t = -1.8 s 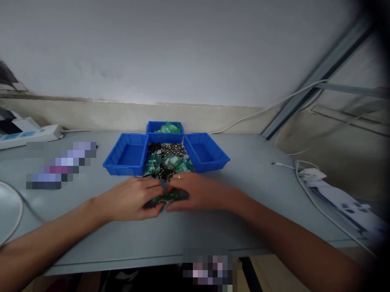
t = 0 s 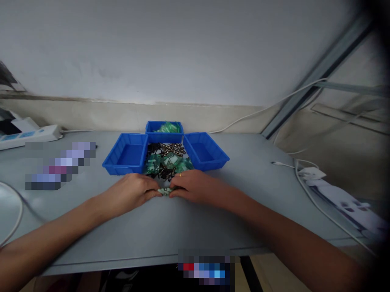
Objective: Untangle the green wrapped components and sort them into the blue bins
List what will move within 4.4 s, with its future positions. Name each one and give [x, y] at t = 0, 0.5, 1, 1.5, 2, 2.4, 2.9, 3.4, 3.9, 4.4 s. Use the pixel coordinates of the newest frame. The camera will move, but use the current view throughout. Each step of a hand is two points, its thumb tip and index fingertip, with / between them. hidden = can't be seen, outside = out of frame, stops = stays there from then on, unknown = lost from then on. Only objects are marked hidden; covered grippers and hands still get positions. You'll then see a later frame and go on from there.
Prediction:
small green plastic bag of white parts: [165, 191] [165, 191] [165, 191] [165, 191] [165, 191] [165, 189] [165, 189] [163, 187] [164, 186] [164, 180]
left hand: [160, 193]/[156, 196] [163, 193]/[161, 192] [162, 195]/[155, 197] [162, 194]/[154, 199] [162, 196]/[160, 192] [161, 194]/[159, 193] [165, 186]/[165, 186] [164, 186]/[164, 183] [165, 186]/[162, 184] [163, 186]/[155, 191]
right hand: [171, 194]/[174, 193] [171, 195]/[175, 194] [170, 194]/[174, 194] [170, 194]/[173, 194] [170, 193]/[173, 193] [172, 192]/[173, 192] [171, 188]/[165, 185] [171, 201]/[159, 176] [173, 180]/[169, 179] [170, 185]/[168, 178]

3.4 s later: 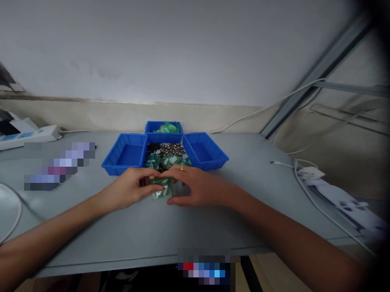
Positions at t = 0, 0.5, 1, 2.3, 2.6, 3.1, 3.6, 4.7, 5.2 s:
small green plastic bag of white parts: [162, 187] [163, 186] [163, 180] [164, 186] [162, 183] [163, 185] [166, 184] [165, 178] [166, 177]
left hand: [164, 186]/[163, 183] [164, 186]/[162, 184] [163, 186]/[155, 191] [164, 191]/[159, 195] [164, 188]/[157, 192] [165, 196]/[164, 194] [164, 193]/[155, 195] [162, 180]/[161, 183] [165, 185]/[157, 189]
right hand: [171, 201]/[159, 176] [172, 180]/[168, 179] [170, 185]/[168, 178] [168, 191]/[169, 189] [169, 191]/[166, 185] [170, 191]/[169, 189] [170, 192]/[179, 192] [169, 185]/[175, 188] [168, 186]/[175, 190]

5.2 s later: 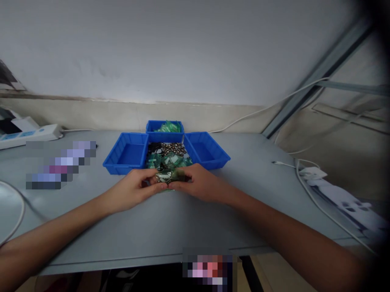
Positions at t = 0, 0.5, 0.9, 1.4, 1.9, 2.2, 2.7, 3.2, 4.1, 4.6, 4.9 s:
small green plastic bag of white parts: [167, 177] [168, 178] [168, 178] [168, 176] [169, 180] [167, 180] [168, 184] [168, 183] [166, 185] stops
right hand: [170, 186]/[176, 189] [170, 185]/[176, 188] [170, 187]/[171, 189] [170, 182]/[179, 186] [171, 186]/[175, 186] [169, 186]/[175, 187] [171, 182]/[169, 184] [172, 183]/[167, 181] [175, 190]/[173, 188] stops

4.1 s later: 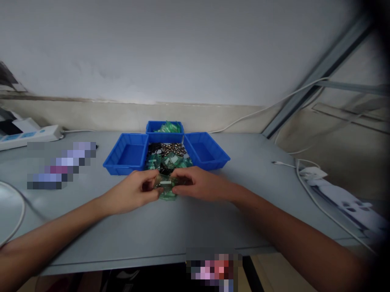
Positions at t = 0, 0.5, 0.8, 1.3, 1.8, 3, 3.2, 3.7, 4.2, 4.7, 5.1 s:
small green plastic bag of white parts: [166, 186] [165, 186] [164, 184] [161, 180] [162, 179] [169, 176] stops
left hand: [163, 190]/[156, 192] [163, 190]/[152, 191] [165, 192]/[155, 190] [162, 189]/[160, 188] [160, 188]/[158, 188] [163, 179]/[158, 188] [161, 181]/[159, 188] [154, 189]/[161, 189] [162, 188]/[161, 188] [164, 185]/[161, 189] [161, 180]/[156, 192]
right hand: [175, 190]/[173, 189] [176, 194]/[174, 191] [175, 192]/[173, 190] [173, 184]/[172, 177] [170, 186]/[179, 185] [173, 191]/[179, 195] [174, 190]/[177, 197] [173, 190]/[172, 182] [173, 184]/[175, 185] [172, 180]/[176, 187] [172, 179]/[175, 185]

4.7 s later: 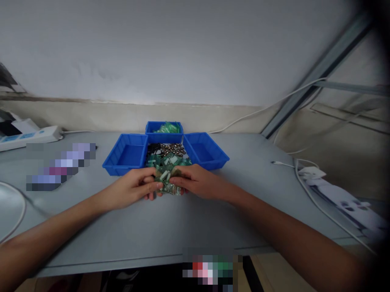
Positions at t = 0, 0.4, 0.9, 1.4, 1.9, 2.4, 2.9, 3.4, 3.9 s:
left hand: [163, 185]/[160, 189] [160, 180]/[155, 192] [159, 175]/[151, 189] [159, 172]/[159, 169] [162, 181]/[155, 184] [161, 177]/[154, 179] [161, 183]/[157, 182] [161, 186]/[171, 181] [159, 174]/[156, 174]
right hand: [171, 180]/[175, 187] [171, 179]/[174, 185] [172, 175]/[181, 179] [180, 170]/[174, 171] [174, 173]/[174, 173] [175, 171]/[176, 170] [169, 179]/[171, 175] [169, 185]/[170, 184] [174, 177]/[169, 175]

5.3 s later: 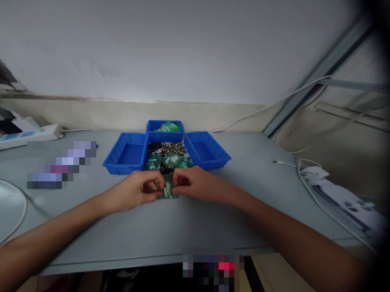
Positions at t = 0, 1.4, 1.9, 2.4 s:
small green plastic bag of white parts: [167, 186] [168, 178] [174, 160] [163, 127]
left hand: [161, 194]/[162, 192] [162, 178]/[164, 183] [157, 187]/[165, 187] [156, 188]/[155, 189]
right hand: [174, 191]/[178, 189] [175, 180]/[173, 181] [188, 160]/[180, 160] [170, 134]/[170, 132]

